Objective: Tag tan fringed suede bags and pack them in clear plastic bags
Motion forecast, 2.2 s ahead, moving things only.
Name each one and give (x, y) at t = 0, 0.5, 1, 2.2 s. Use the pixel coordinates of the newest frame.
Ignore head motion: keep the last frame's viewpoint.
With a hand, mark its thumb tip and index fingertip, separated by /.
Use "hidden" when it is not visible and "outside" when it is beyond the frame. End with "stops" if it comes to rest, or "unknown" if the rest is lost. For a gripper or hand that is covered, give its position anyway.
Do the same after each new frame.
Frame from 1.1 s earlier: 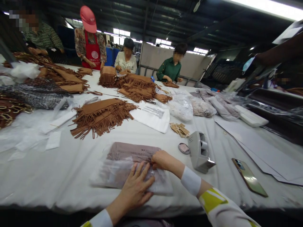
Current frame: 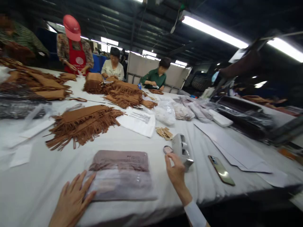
right hand: (169, 157)/(168, 157) (193, 155)/(192, 159) (190, 171)/(188, 177) (101, 171)/(100, 165)

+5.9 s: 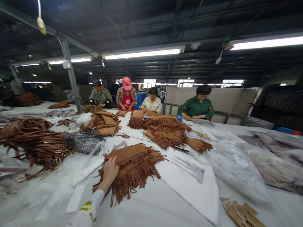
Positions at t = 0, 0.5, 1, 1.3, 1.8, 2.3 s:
tan fringed suede bag: (130, 156) (132, 155) (129, 207) outside outside outside
left hand: (116, 166)/(118, 159) (115, 157)/(119, 156) outside outside outside outside

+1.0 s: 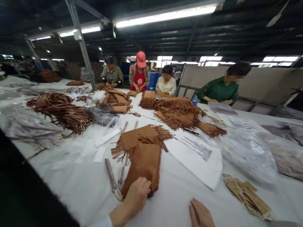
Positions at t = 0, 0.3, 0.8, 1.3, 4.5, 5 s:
tan fringed suede bag: (143, 166) (146, 196) (143, 211) (143, 226) (170, 214) (170, 214)
left hand: (147, 187)/(150, 187) outside outside/(131, 226) (108, 197)/(119, 188) unknown

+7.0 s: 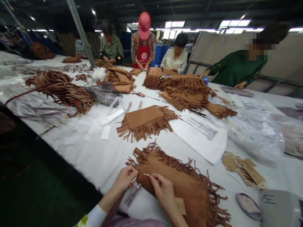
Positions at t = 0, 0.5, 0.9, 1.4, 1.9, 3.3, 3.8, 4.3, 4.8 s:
brown paper hang tag: (179, 206) (173, 208) (169, 203) (169, 202) hidden hidden hidden (136, 178) (135, 173)
left hand: (139, 170)/(136, 174) (137, 167)/(134, 174) (137, 170)/(136, 174) (136, 171)/(135, 174) (131, 155)/(132, 159) (140, 168)/(138, 173) (137, 162)/(136, 169) (135, 165)/(137, 164) (139, 171)/(139, 164)
right hand: (151, 176)/(150, 180) (144, 177)/(142, 179) (141, 177)/(138, 178) (141, 177)/(139, 179) (140, 170)/(136, 174) (140, 166)/(141, 172) (141, 175)/(138, 174) (142, 179)/(138, 173) (138, 168)/(134, 169)

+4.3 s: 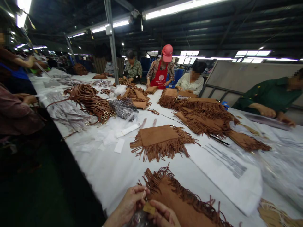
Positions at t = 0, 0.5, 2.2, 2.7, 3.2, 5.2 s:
tan fringed suede bag: (182, 205) (182, 205) (182, 205) outside outside hidden
brown paper hang tag: (149, 209) (150, 199) hidden outside stops
left hand: (147, 191)/(148, 190) (151, 199)/(150, 191) (122, 193)/(124, 193) (142, 213)/(136, 210) (150, 215)/(146, 215) unknown
right hand: (155, 211)/(149, 202) (150, 195)/(145, 195) unknown

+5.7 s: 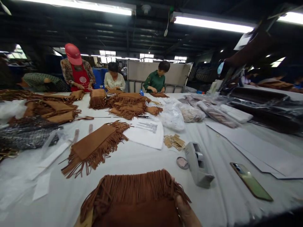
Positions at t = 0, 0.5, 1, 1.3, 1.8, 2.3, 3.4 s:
tan fringed suede bag: (136, 203) (143, 175) stops
brown paper hang tag: (87, 219) (87, 219) (87, 219) (87, 219) (87, 219) (87, 219) (127, 173)
left hand: (111, 178)/(112, 178) (122, 164)/(123, 154) (135, 173)/(132, 163) (135, 173)/(132, 162) (122, 149)/(124, 153) (120, 144)/(119, 143) (109, 216)/(110, 206)

